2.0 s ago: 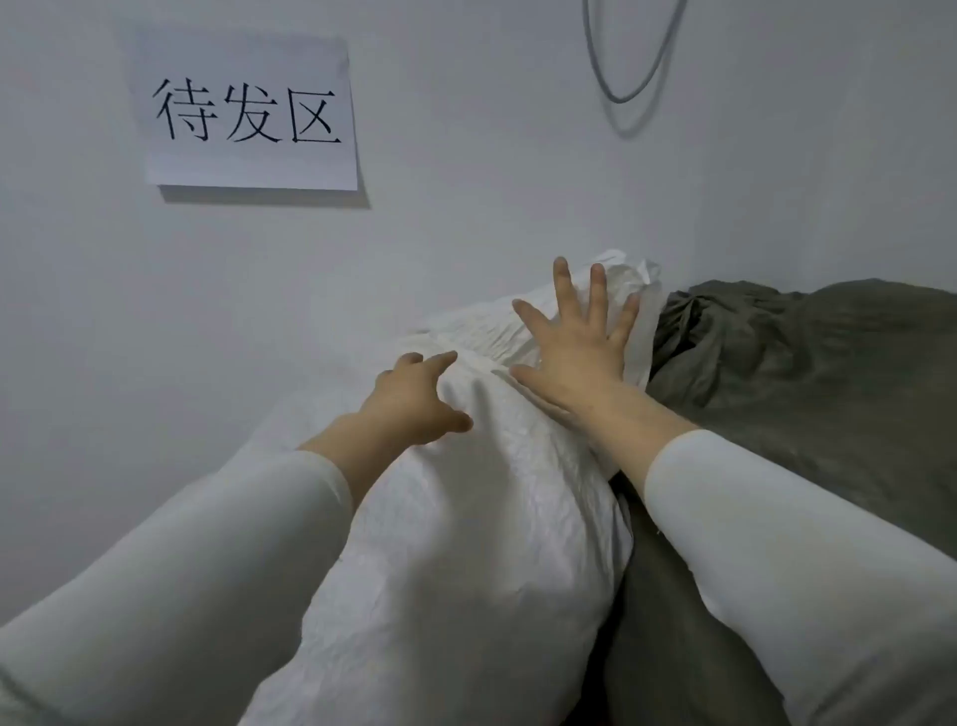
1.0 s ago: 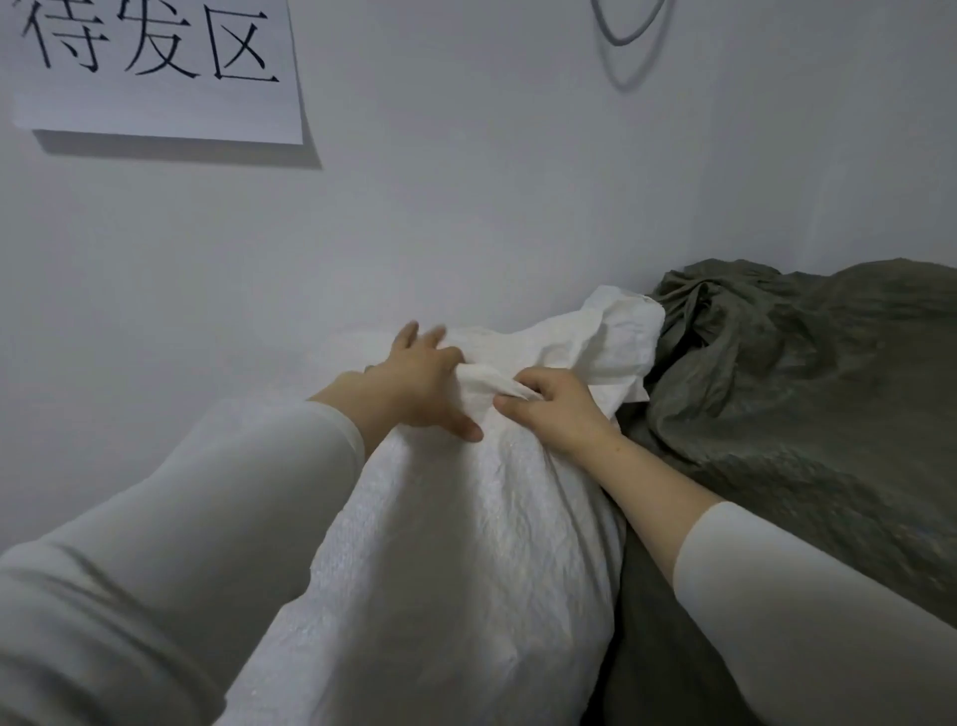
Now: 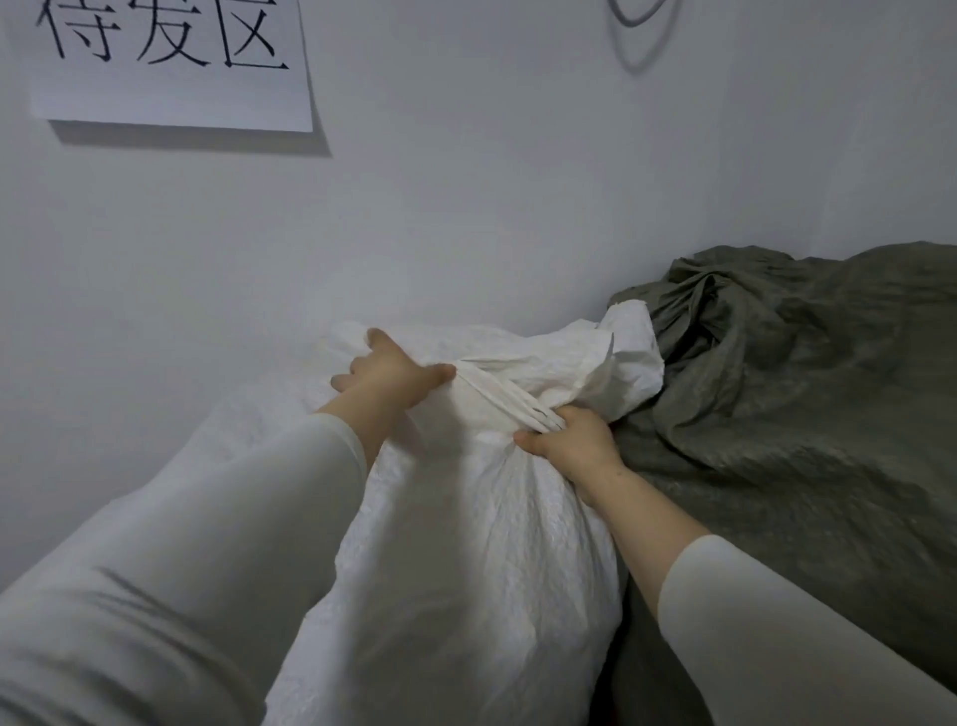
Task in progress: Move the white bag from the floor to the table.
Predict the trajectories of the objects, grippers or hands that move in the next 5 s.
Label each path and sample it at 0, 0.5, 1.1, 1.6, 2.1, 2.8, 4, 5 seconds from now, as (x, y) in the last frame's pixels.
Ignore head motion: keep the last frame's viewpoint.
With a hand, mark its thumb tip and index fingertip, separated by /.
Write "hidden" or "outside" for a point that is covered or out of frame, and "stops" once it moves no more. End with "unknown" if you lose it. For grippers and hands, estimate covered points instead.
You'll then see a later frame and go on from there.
white woven bag: (456, 531) (441, 525) (111, 506) outside hidden hidden hidden hidden
left hand: (453, 364)/(369, 337) (394, 354)/(381, 357) (43, 243)/(17, 238) outside outside unknown
right hand: (510, 433)/(524, 430) (496, 408)/(508, 408) (264, 282)/(251, 290) (186, 203)/(146, 193) (108, 352)/(37, 388) unknown

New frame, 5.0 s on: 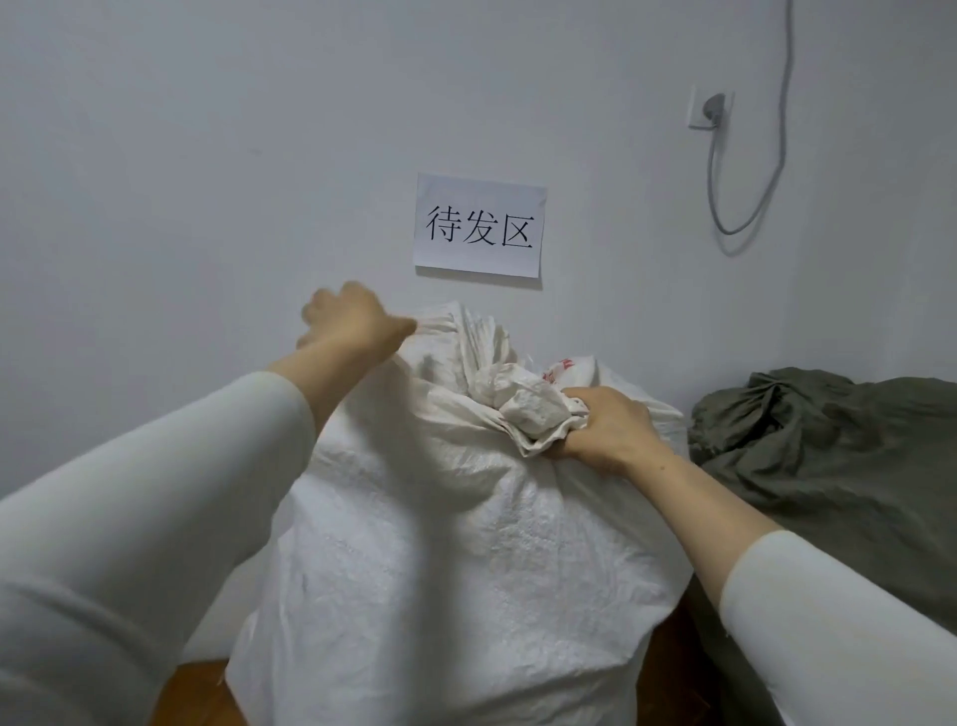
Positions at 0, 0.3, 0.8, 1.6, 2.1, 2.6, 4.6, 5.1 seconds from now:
white woven bag: (456, 531) (472, 519) (470, 508) (472, 458) (572, 706) hidden hidden hidden
left hand: (409, 318)/(359, 304) (366, 384)/(360, 394) (386, 380)/(368, 385) (348, 208)/(335, 210) outside unknown
right hand: (529, 441)/(544, 429) (536, 443)/(559, 389) (553, 444)/(554, 419) (621, 269)/(640, 247) outside unknown

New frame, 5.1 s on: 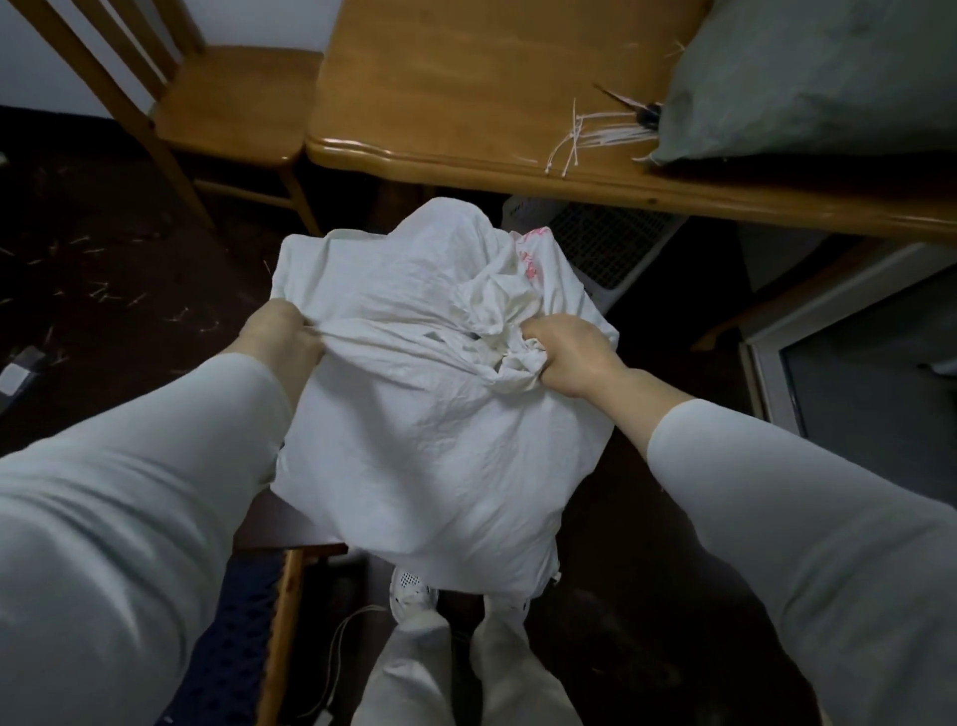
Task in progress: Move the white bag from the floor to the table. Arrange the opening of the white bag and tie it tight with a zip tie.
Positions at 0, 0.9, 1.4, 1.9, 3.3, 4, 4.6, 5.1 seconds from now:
white woven bag: (437, 397) (474, 360) (497, 355) (463, 309) (499, 237) (516, 197) (542, 196) (559, 181)
left hand: (298, 314)/(307, 303) (452, 386)/(415, 306) (440, 292)/(430, 312) (395, 209)/(414, 198) (470, 109)/(470, 114) (658, 173)/(664, 75) (627, 70)/(624, 52) (683, 49)/(683, 25)
right hand: (538, 361)/(532, 364) (558, 400)/(568, 392) (587, 402)/(624, 357) (557, 339)/(562, 329) (624, 116)/(624, 109) (711, 13)/(729, 28) (714, 57)/(707, 17) outside

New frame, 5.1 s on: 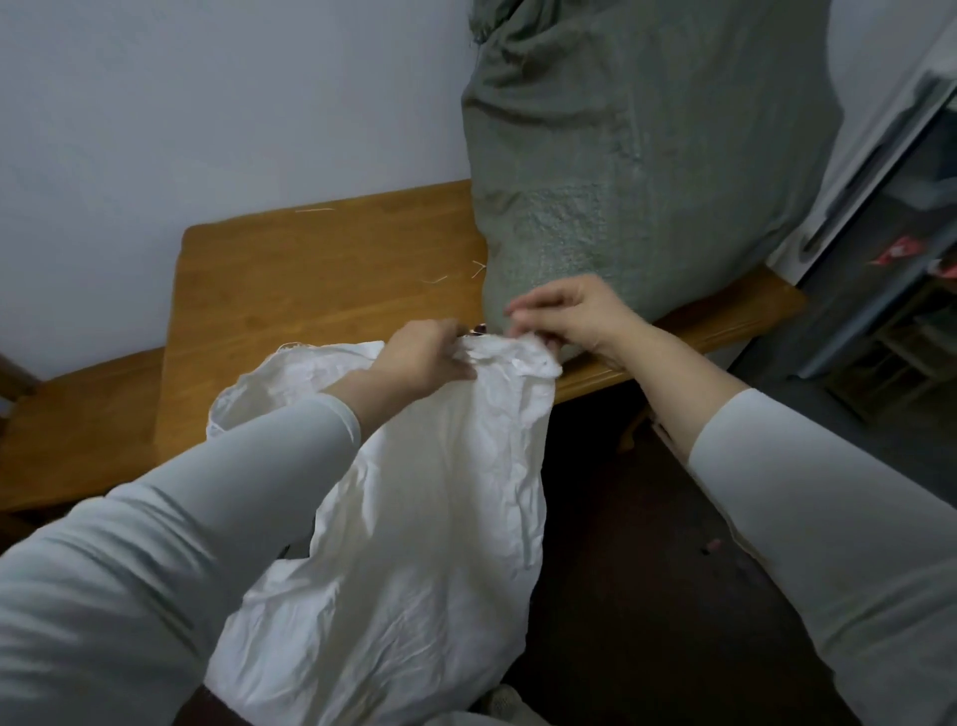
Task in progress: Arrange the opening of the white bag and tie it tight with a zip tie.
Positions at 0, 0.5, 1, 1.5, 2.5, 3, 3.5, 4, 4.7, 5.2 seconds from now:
white woven bag: (416, 531) (408, 541) (399, 536) (404, 536) (370, 549) (371, 551) (357, 551) (348, 561) (344, 558) (335, 561)
left hand: (474, 367)/(466, 345) (490, 372)/(472, 364) (420, 412)/(399, 400) (451, 400)/(443, 365) (361, 438)/(360, 420) (363, 417)/(374, 402) (387, 406)/(367, 420) (371, 475)/(346, 376) (321, 413)/(343, 409) (346, 416)/(352, 416)
right hand: (515, 317)/(504, 307) (491, 360)/(483, 350) (523, 378)/(517, 362) (548, 378)/(547, 359) (452, 418)/(460, 388) (469, 433)/(474, 401) (403, 428)/(415, 394) (368, 433)/(373, 402) (398, 446)/(396, 413) (346, 472)/(342, 421)

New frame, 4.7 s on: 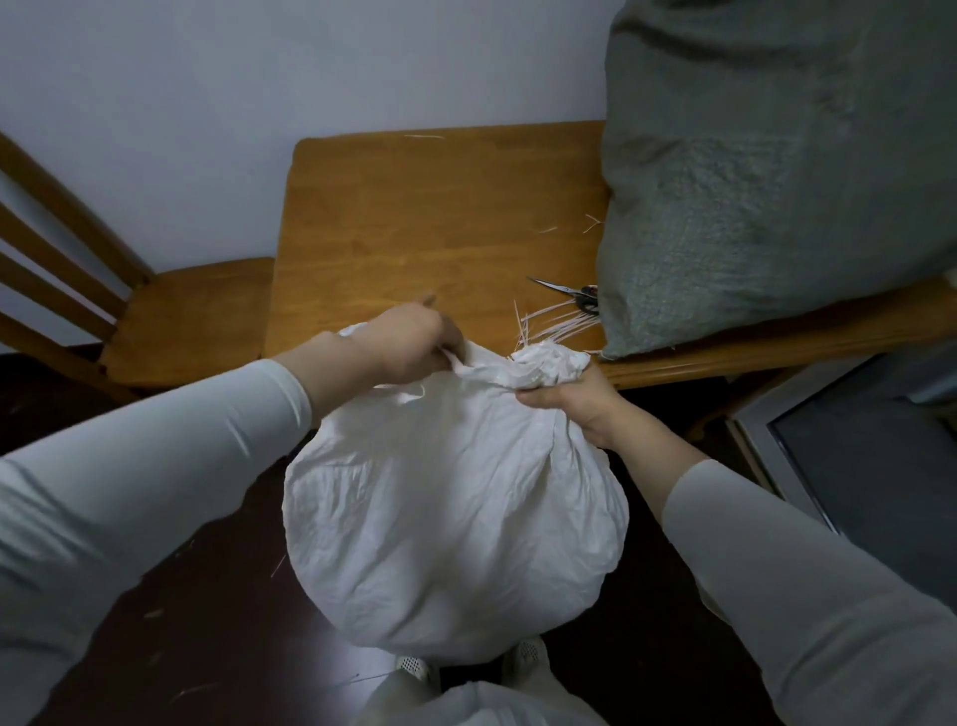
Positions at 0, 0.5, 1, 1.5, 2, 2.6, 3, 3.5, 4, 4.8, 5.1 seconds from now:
white woven bag: (452, 501) (448, 504) (447, 500) (446, 490) (440, 488) (444, 498) (440, 495) (432, 479) (435, 494) (434, 492) (445, 489)
left hand: (448, 355)/(466, 354) (472, 362)/(479, 364) (431, 361)/(357, 299) (382, 343)/(355, 324) (377, 317)/(342, 236) (484, 350)/(461, 370) (467, 335)/(454, 273) (367, 370)/(401, 362) (448, 336)/(476, 352) (494, 421)/(478, 391) (482, 412)/(479, 395)
right hand: (515, 402)/(517, 368) (467, 419)/(466, 366) (466, 387)/(479, 356) (479, 372)/(498, 342) (483, 380)/(497, 347) (467, 404)/(466, 361) (457, 383)/(468, 351) (467, 373)/(481, 351) (437, 378)/(442, 351) (423, 359)/(455, 363) (439, 402)/(464, 362)

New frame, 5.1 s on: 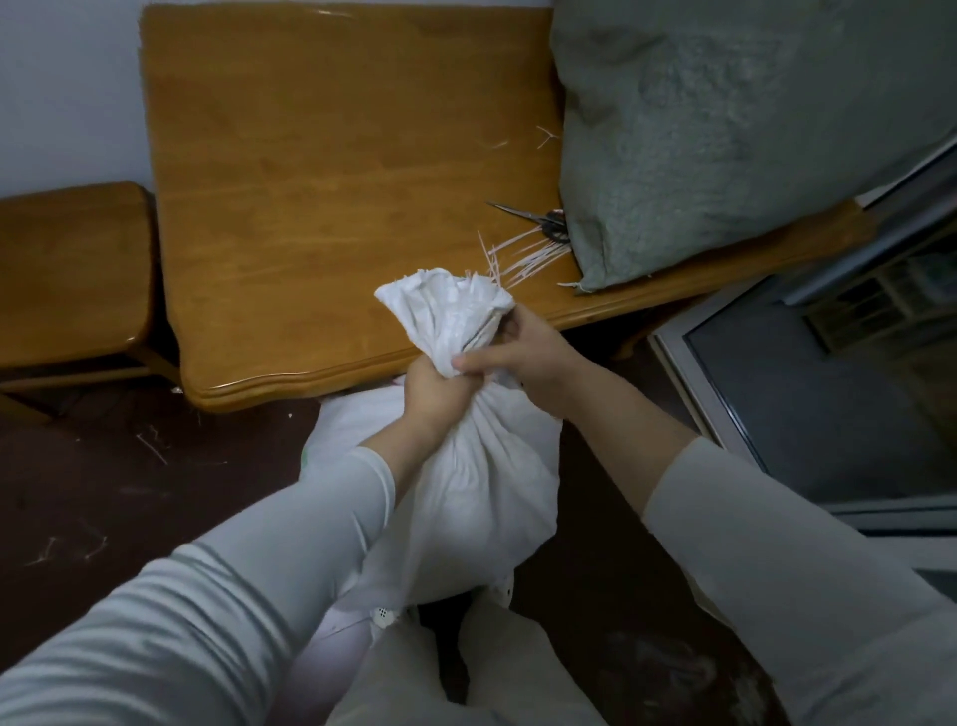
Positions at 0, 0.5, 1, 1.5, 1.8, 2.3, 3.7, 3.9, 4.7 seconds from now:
white woven bag: (456, 457) (472, 447) (480, 449) (456, 453) (446, 452) (450, 447) (453, 456) (454, 463) (452, 472)
left hand: (481, 365)/(473, 346) (518, 389)/(423, 335) (477, 389)/(465, 375) (476, 361)/(453, 369) (496, 420)/(451, 401) (470, 383)/(450, 381) unknown
right hand: (447, 362)/(462, 312) (449, 338)/(465, 310) (473, 390)/(476, 333) (429, 436)/(433, 402) (428, 423)/(423, 425) (495, 399)/(483, 365) (478, 417)/(444, 430) (464, 399)/(422, 402) (432, 391)/(404, 356)

